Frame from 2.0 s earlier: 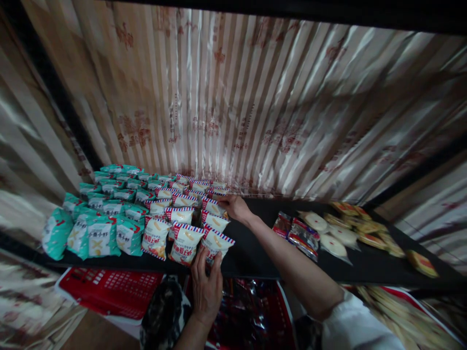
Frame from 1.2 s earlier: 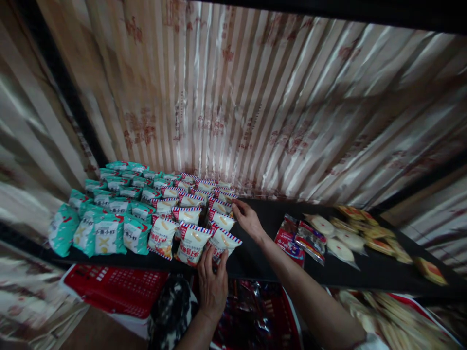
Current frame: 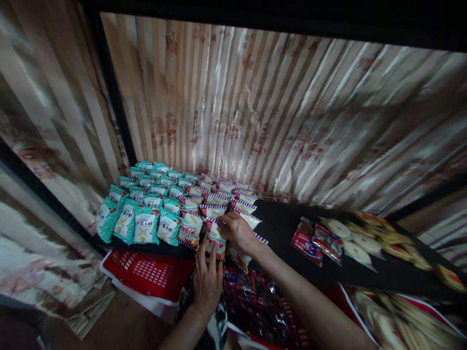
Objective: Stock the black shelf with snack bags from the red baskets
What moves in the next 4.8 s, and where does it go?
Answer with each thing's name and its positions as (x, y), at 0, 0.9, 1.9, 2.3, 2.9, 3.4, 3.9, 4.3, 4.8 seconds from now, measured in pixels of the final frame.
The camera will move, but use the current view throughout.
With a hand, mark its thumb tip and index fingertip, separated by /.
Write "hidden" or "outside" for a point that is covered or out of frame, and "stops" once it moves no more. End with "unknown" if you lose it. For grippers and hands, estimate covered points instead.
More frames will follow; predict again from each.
white snack bag with striped edges: (242, 255) (242, 255) (242, 255) (242, 255) (242, 255) (242, 255) (242, 245) (244, 246) (239, 242)
left hand: (216, 260)/(216, 245) (214, 249)/(211, 233) (215, 246)/(213, 233) (216, 248)/(212, 233) (207, 259)/(207, 245) (208, 264)/(213, 252) (216, 263)/(222, 250) stops
right hand: (220, 227)/(217, 221) (220, 188)/(220, 190) (230, 184)/(227, 185) (227, 184)/(222, 181) (217, 229)/(214, 216) (213, 230)/(208, 220) (244, 234)/(243, 218) (253, 263)/(265, 249) (249, 255)/(255, 240)

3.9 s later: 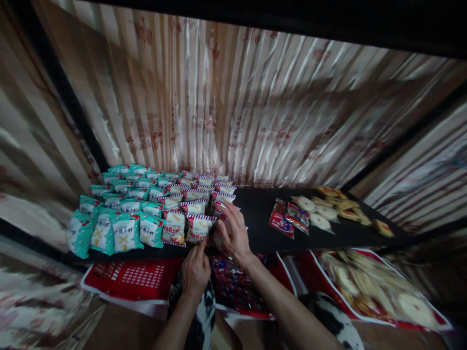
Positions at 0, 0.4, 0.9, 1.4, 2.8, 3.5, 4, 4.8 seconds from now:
left hand: (201, 254)/(206, 241) (202, 253)/(207, 242) (203, 252)/(207, 243) (227, 260)/(232, 247) (239, 249)/(242, 241) (238, 251)/(238, 245) (246, 255)/(245, 249) (238, 283)/(237, 274)
right hand: (222, 222)/(221, 208) (235, 247)/(245, 233) (231, 241)/(236, 226) (244, 224)/(236, 213) (244, 202)/(234, 197) (239, 193)/(228, 189) (238, 187)/(229, 185) (260, 280)/(253, 275)

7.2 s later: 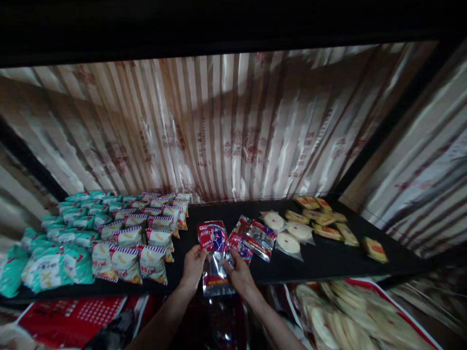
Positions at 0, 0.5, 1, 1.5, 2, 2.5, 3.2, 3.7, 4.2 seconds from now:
red and silver snack packet: (215, 255) (217, 220) (217, 220) (208, 210) (203, 213) (202, 211) stops
left hand: (210, 248)/(208, 251) (209, 219)/(210, 216) (206, 220)/(214, 219) (203, 221)/(208, 214) (198, 225)/(202, 216) (198, 223)/(202, 214) (225, 239)/(231, 234) (238, 275)/(247, 268) (233, 287)/(243, 281)
right hand: (221, 259)/(220, 250) (222, 217)/(221, 212) (219, 212)/(220, 206) (211, 205)/(213, 199) (208, 209)/(207, 199) (208, 208)/(206, 202) (249, 245)/(250, 236) (255, 261)/(255, 246) (267, 260)/(265, 262)

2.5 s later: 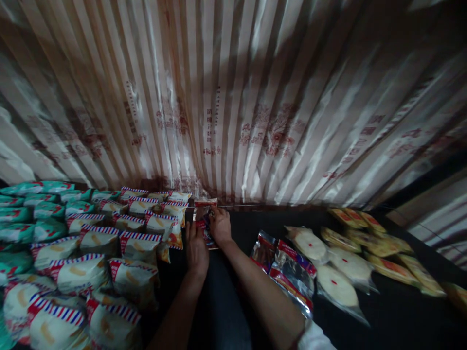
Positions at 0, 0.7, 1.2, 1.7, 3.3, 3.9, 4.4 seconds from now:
red and silver snack packet: (263, 252) (263, 252) (282, 313) outside outside (207, 266) (209, 265)
red and silver snack packet: (293, 277) (293, 269) (294, 278) (299, 291) (267, 272) stops
left hand: (199, 239)/(204, 225) (243, 282)/(253, 270) outside/(287, 347) outside (208, 339)/(201, 322) (197, 278)/(194, 263) (202, 279)/(201, 265)
right hand: (214, 216)/(210, 207) (278, 288)/(278, 271) (296, 327)/(292, 295) (323, 336)/(313, 331) unknown

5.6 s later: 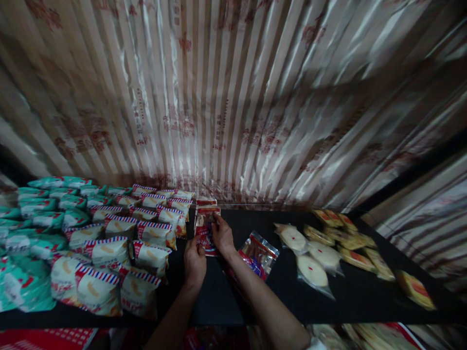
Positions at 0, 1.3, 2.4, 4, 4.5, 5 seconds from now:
red and silver snack packet: (207, 231) (206, 221) (207, 228) stops
red and silver snack packet: (255, 258) (255, 258) (249, 328) (212, 281) (211, 280) (210, 297)
left hand: (197, 247)/(200, 236) (203, 244)/(206, 234) outside (199, 284)/(197, 266) (200, 282)/(200, 274) (193, 306)/(198, 289)
right hand: (214, 225)/(213, 215) (213, 227)/(212, 219) outside/(250, 326) (222, 282)/(223, 260) (219, 277)/(219, 263) (225, 289)/(222, 272)

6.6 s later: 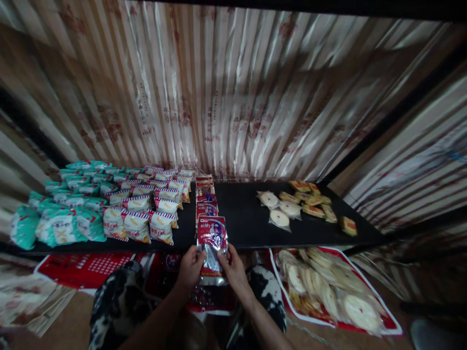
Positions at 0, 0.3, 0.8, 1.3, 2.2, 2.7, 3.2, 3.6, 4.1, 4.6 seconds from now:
red and silver snack packet: (212, 247) (224, 242) (226, 230) (214, 197) (206, 186) stops
left hand: (208, 250)/(206, 252) (219, 243)/(219, 246) (221, 233)/(214, 222) (210, 206)/(204, 195) (205, 193)/(204, 187) (205, 195)/(202, 188) (209, 199)/(206, 190) (226, 222)/(219, 208) (221, 222)/(219, 213) (216, 221)/(215, 211)

